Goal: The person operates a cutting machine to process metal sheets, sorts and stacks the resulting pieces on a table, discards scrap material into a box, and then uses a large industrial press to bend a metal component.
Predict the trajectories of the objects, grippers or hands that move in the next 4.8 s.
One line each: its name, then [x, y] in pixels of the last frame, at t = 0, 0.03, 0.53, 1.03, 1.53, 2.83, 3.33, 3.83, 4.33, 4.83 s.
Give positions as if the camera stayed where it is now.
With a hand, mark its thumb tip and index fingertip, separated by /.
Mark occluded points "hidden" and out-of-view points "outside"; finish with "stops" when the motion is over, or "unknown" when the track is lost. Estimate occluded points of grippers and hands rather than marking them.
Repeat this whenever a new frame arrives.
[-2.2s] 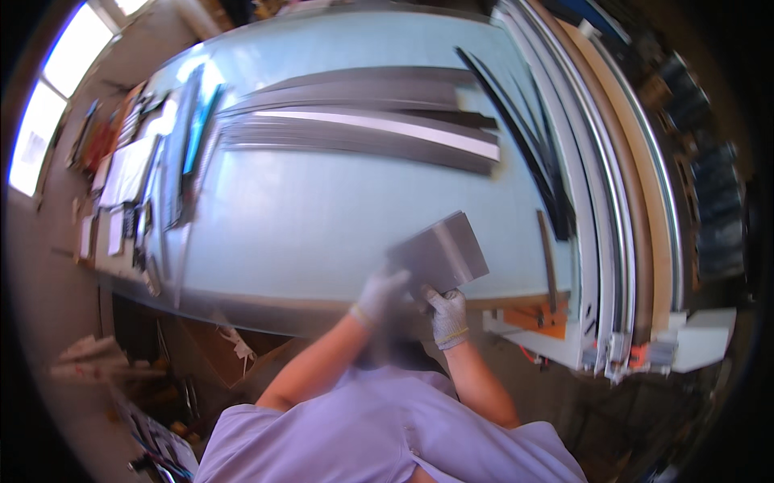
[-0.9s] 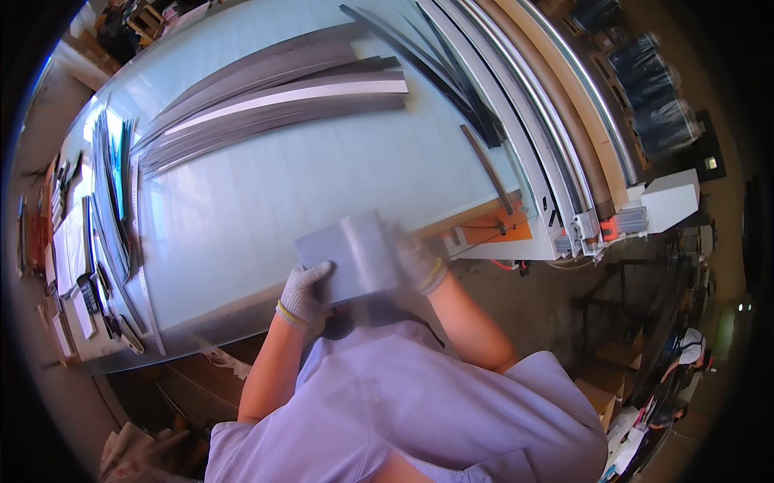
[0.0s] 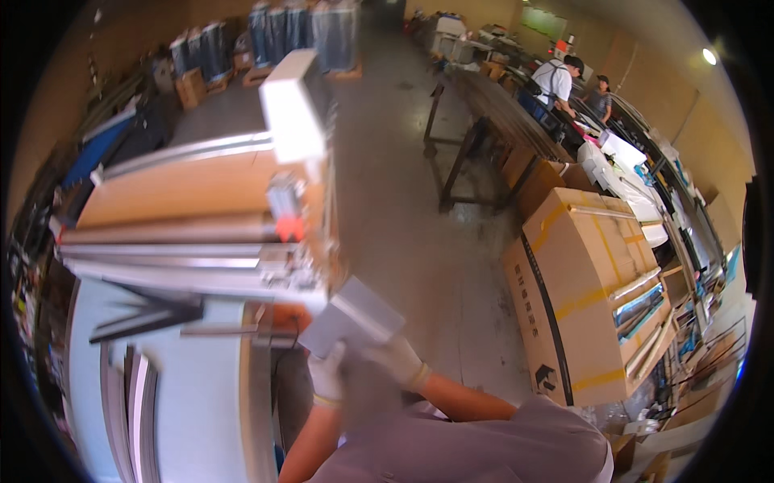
stack of small gray metal sheets: [352, 321] [368, 309] [409, 152] [372, 82] [279, 87] [189, 68] [169, 69] [153, 74] [143, 78] [145, 73]
left hand: [340, 345]/[333, 328] [356, 334]/[348, 316] [405, 154]/[406, 153] [367, 85]/[369, 86] [282, 86]/[277, 90] [189, 67]/[188, 70] [169, 69]/[168, 70] [152, 74]/[152, 76] [143, 78]/[143, 79] [144, 72]/[145, 74]
right hand: [362, 349]/[359, 337] [377, 338]/[373, 326] [461, 208]/[458, 210] [441, 164]/[442, 168] [348, 81]/[348, 83] [233, 83]/[235, 84] [216, 86]/[218, 88] [194, 86]/[196, 88] [178, 83]/[180, 83] [171, 84]/[171, 85]

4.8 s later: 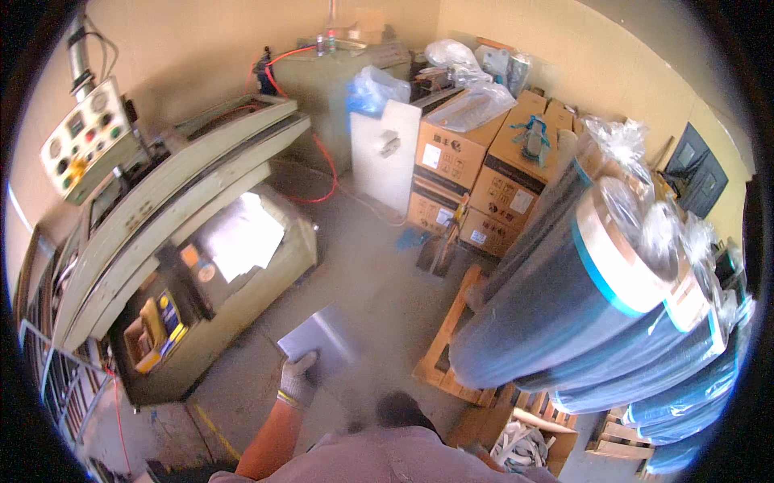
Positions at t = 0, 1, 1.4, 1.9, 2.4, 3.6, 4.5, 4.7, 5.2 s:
stack of small gray metal sheets: [319, 343] [295, 147] [289, 137] hidden hidden hidden [286, 137] [284, 134] [270, 162]
red air hose: [325, 155] [325, 155] [325, 155] [315, 145] [323, 152] [315, 138] [330, 154] stops
left hand: [314, 355]/[316, 342] [288, 149]/[286, 146] [283, 137]/[282, 137] [281, 143]/[282, 144] [282, 138]/[283, 140] [280, 142]/[282, 145] [280, 139]/[276, 138] [282, 135]/[276, 137] [279, 157]/[274, 166]
right hand: [459, 437]/[459, 440] [396, 186]/[398, 189] [334, 140]/[335, 142] [306, 138]/[309, 138] [319, 138]/[317, 137] [311, 126]/[312, 125] [332, 161]/[332, 164] [327, 155]/[328, 158] [283, 159]/[280, 169]

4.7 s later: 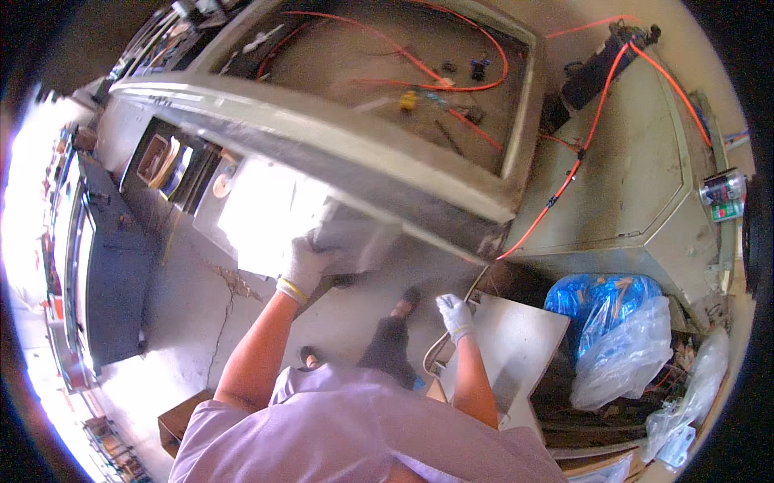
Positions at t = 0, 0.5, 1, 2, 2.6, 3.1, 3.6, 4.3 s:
stack of small gray metal sheets: [357, 245] [188, 314] [141, 328] [99, 234] [100, 221] [99, 249] [119, 234] [174, 229]
left hand: [341, 250]/[342, 226] [175, 344]/[182, 327] [113, 358]/[110, 327] [95, 239]/[107, 230] [97, 225]/[113, 225] [99, 242]/[114, 243] [115, 236]/[133, 231] [155, 232]/[171, 224]
right hand: [438, 299]/[438, 299] [196, 340]/[203, 325] [162, 331]/[160, 327] [80, 252]/[94, 236] [78, 241]/[90, 227] [74, 248]/[84, 231] [93, 247]/[114, 229] [163, 251]/[177, 245]

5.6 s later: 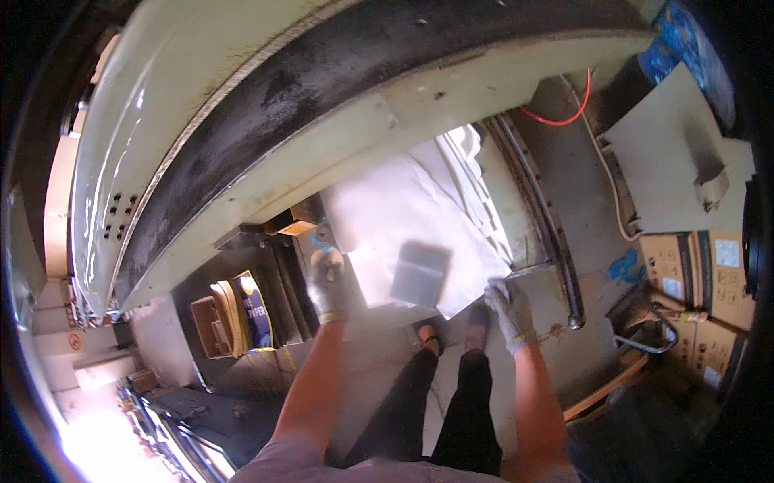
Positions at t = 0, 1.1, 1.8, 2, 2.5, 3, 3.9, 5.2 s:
stack of small gray metal sheets: [420, 274] [420, 274] [420, 274] [420, 274] [420, 274] [420, 274] [420, 274] [415, 289]
long gray metal strips with white stripe: hidden hidden hidden [380, 32] [276, 103] [243, 202] [357, 245] [371, 234]
left hand: [327, 261]/[326, 255] [206, 183]/[201, 167] [230, 183]/[220, 163] [234, 183]/[223, 163] [235, 185]/[199, 189] [408, 252]/[407, 254] [301, 290]/[312, 282] [396, 304]/[393, 294]
right hand: [490, 289]/[491, 283] [452, 43]/[476, 25] [363, 5]/outside [354, 18]/outside [295, 79]/[302, 56] [287, 238]/[286, 149] [396, 227]/[368, 220] [437, 297]/[435, 285]

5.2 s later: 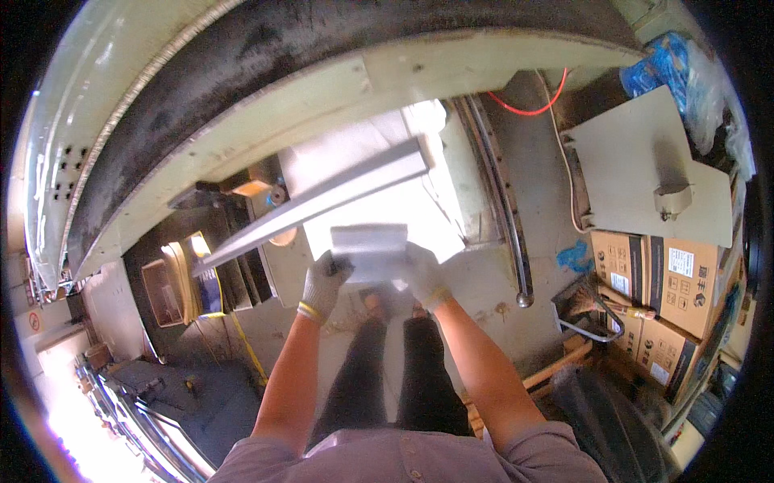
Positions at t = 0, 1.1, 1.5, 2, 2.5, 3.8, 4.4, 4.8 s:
stack of small gray metal sheets: [369, 252] [340, 40] [333, 69] [312, 84] [322, 90] [172, 64] [176, 43] [171, 45]
left hand: [348, 267]/[345, 256] [306, 86]/[306, 67] [312, 120]/[318, 106] [281, 131]/[289, 120] [300, 148]/[293, 135] [155, 117]/[155, 105] [167, 80]/[168, 68] [162, 86]/[166, 72]
right hand: [391, 261]/[389, 249] [370, 86]/[376, 83] [348, 110]/[344, 116] [345, 117]/[344, 127] [354, 135]/[351, 131] [361, 0]/outside stops

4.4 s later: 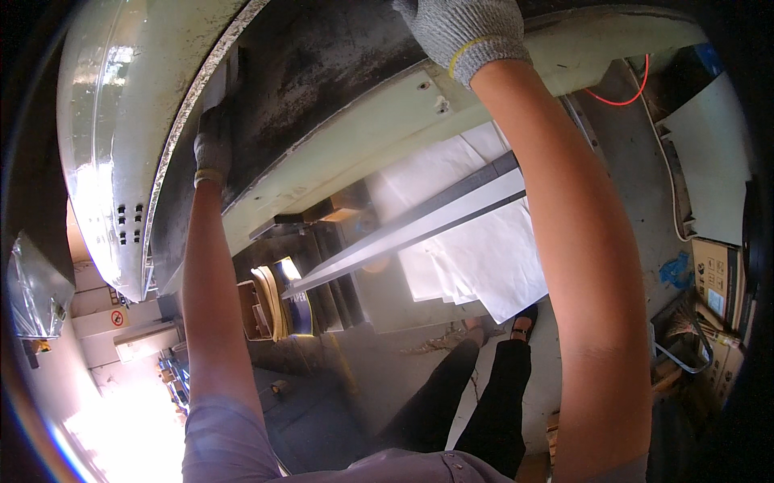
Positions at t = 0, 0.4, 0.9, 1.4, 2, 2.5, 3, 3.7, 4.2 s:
large white paper sheet: [468, 242] [468, 242] [468, 242] [468, 242] [476, 235] [554, 327] [638, 386] [403, 184] [263, 93]
left hand: [223, 121]/[221, 109] [220, 127]/[221, 112] [223, 178]/[217, 167] [222, 173]/[215, 162] [368, 288]/[348, 271] [479, 254]/[506, 250] [508, 265]/[522, 264] [205, 290]/[216, 274] [159, 213]/[169, 205]
right hand: [407, 0]/outside outside outside [580, 199]/[581, 190] [523, 287]/[521, 287] [607, 380]/[606, 380] unknown

